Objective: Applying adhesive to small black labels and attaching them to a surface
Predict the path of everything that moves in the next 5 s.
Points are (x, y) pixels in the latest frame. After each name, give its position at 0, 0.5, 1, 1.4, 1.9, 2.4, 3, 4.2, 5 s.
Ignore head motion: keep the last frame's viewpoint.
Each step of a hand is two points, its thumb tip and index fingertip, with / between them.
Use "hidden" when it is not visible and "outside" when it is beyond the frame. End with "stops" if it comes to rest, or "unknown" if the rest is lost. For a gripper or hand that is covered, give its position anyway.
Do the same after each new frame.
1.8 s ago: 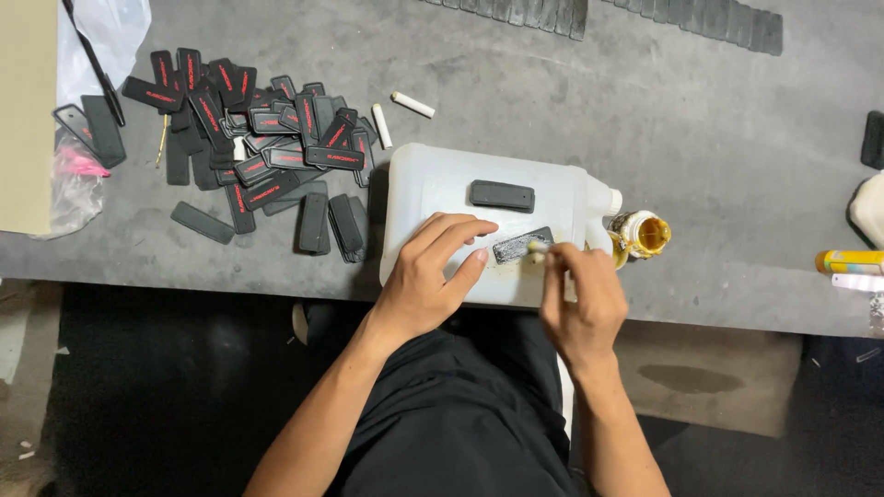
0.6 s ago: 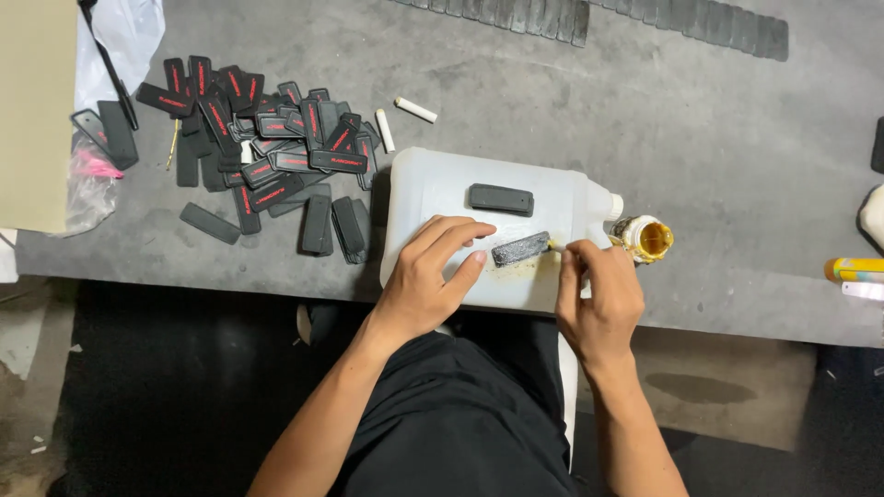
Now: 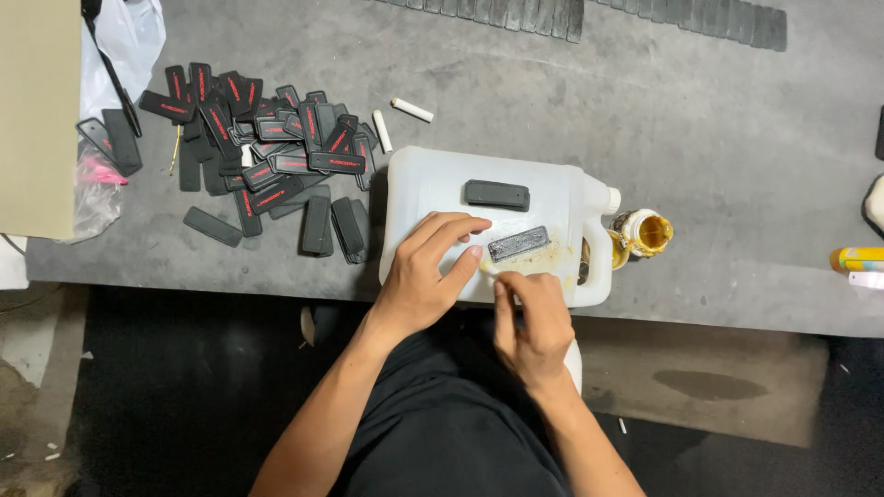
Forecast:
white glue applicator stick: (492, 273) (639, 289) (626, 262) (633, 267) stops
small black rectangular label: (518, 243) (518, 243) (518, 243) (518, 243) (519, 246) (517, 260) (611, 44) (603, 25) (604, 27)
left hand: (477, 243)/(488, 226) (480, 247)/(491, 229) (488, 245)/(500, 228) (500, 259)/(510, 230) (492, 257)/(504, 229) (491, 256)/(503, 227) (501, 239)/(507, 218) (503, 236)/(504, 216) (498, 245)/(505, 224)
right hand: (500, 278)/(497, 278) (635, 305)/(656, 308) (608, 284)/(627, 282) (597, 287)/(616, 270) (560, 253)/(537, 229) (550, 253)/(554, 253) (628, 66)/(622, 63) (601, 26)/(602, 42) (613, 36)/(596, 37)

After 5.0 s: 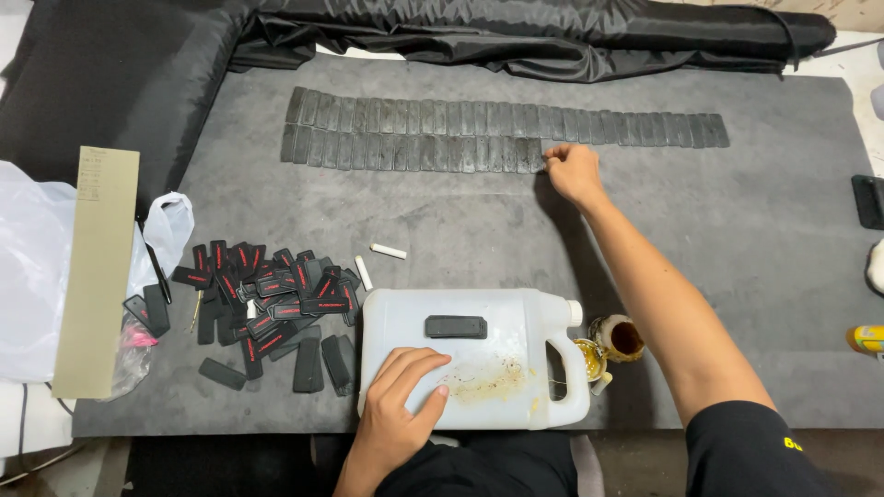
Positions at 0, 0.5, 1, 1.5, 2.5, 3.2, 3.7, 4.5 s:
white glue applicator stick: (601, 384) (601, 384) (601, 384) (619, 387) (659, 355) (487, 392) (455, 395) hidden
small black rectangular label: (456, 327) (456, 327) (450, 323) (483, 376) stops
left hand: (442, 382)/(446, 361) (431, 359)/(434, 338) (440, 336)/(440, 314) (484, 396)/(472, 354) (456, 380)/(456, 360) (439, 380)/(447, 365) (427, 381)/(437, 366) (422, 378)/(432, 362)
right hand: (557, 162)/(544, 163) (579, 205)/(574, 193) (641, 397)/(640, 388) (615, 389)/(620, 381) (693, 357)/(684, 353) (505, 389)/(506, 380) (481, 388)/(483, 385) (459, 397)/(452, 397)

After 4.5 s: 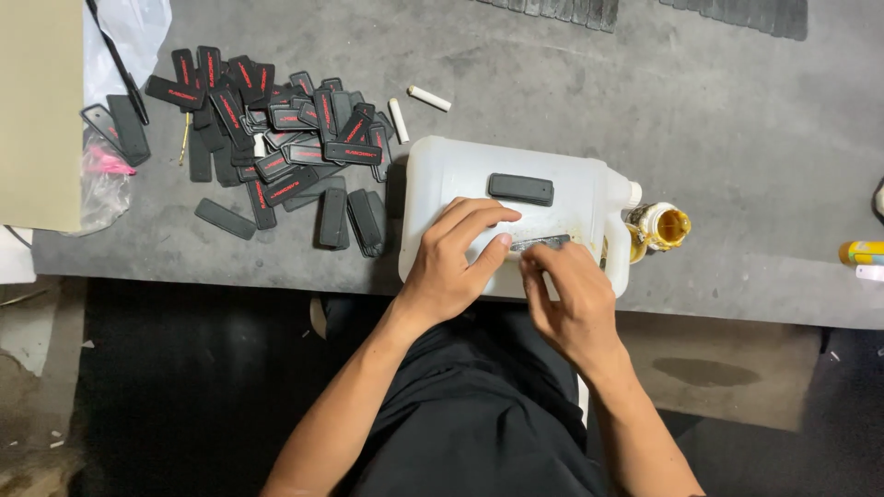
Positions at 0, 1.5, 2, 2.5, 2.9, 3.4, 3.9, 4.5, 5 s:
white glue applicator stick: hidden (583, 253) (587, 250) (588, 258) (544, 283) (665, 253) (647, 259) stops
small black rectangular label: (541, 243) (541, 243) (541, 243) (541, 243) (541, 243) (541, 243) (541, 243) (541, 250) (545, 262)
right hand: (529, 260)/(524, 258) (593, 250)/(590, 252) (602, 253)/(595, 254) (593, 266)/(588, 266) (559, 295)/(558, 296) (658, 266)/(671, 270) (643, 273)/(660, 270) (569, 264)/(566, 238) (574, 264)/(575, 262)

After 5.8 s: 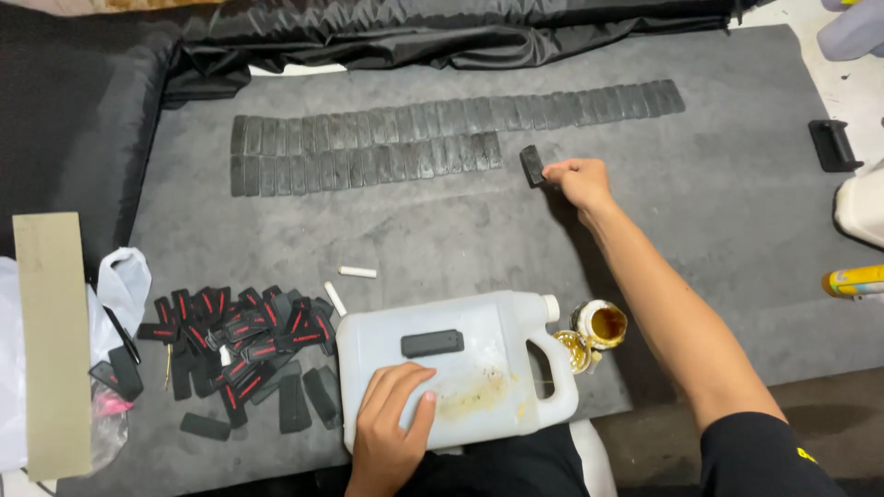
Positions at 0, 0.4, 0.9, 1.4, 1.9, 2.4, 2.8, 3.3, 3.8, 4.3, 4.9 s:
white glue applicator stick: (594, 363) (594, 363) (594, 363) (594, 363) (594, 363) (594, 363) (598, 363) (640, 361) (613, 328) (614, 370) (460, 399)
small black rectangular label: (532, 166) (512, 148) (509, 148) (509, 149) (505, 152) (505, 152) hidden hidden hidden hidden hidden
small black rectangular label: (432, 342) (432, 342) (432, 342) (432, 342) (432, 342) (427, 343) (460, 373) (461, 381) stops
left hand: (426, 387)/(431, 373) (428, 381)/(432, 367) (427, 382)/(431, 369) (426, 383)/(432, 371) (399, 382)/(406, 366) (420, 365)/(416, 336) (458, 396)/(449, 369) (448, 398)/(440, 372) (440, 399)/(435, 376) (426, 400)/(429, 383) (386, 400)/(399, 381)
right hand: (548, 177)/(545, 174) (531, 161)/(522, 164) (529, 149)/(520, 151) (525, 147)/(513, 142) (559, 178)/(547, 167) (642, 360)/(637, 345) (589, 370)/(602, 360) (646, 366)/(642, 358) (618, 323)/(622, 320) (635, 368)/(631, 365) (474, 394)/(470, 391)

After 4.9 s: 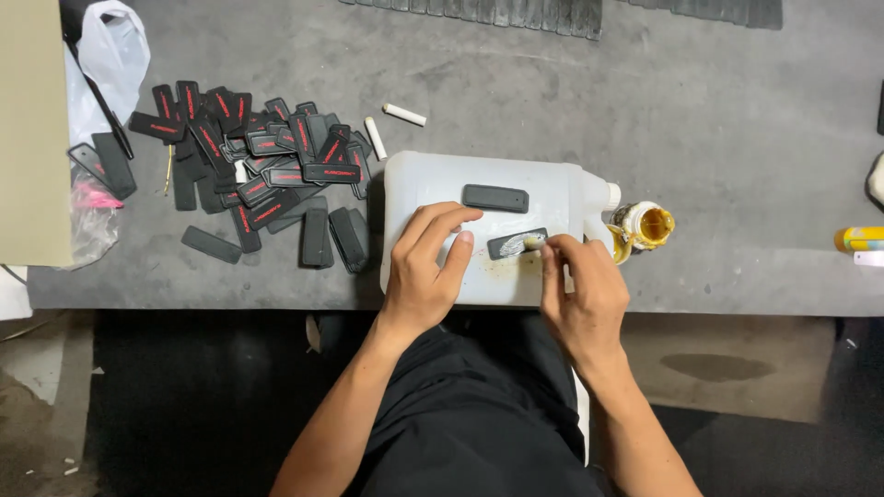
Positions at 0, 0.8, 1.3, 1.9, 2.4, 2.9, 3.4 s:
white glue applicator stick: (537, 244) (499, 254) (528, 247) (506, 235) (540, 242) (535, 244) (533, 227)
right hand: (544, 247)/(541, 243) (524, 257)/(514, 253) (539, 254)/(531, 253) (525, 239)/(516, 236) (559, 245)/(551, 244) (549, 255)/(539, 253) (555, 233)/(549, 235)

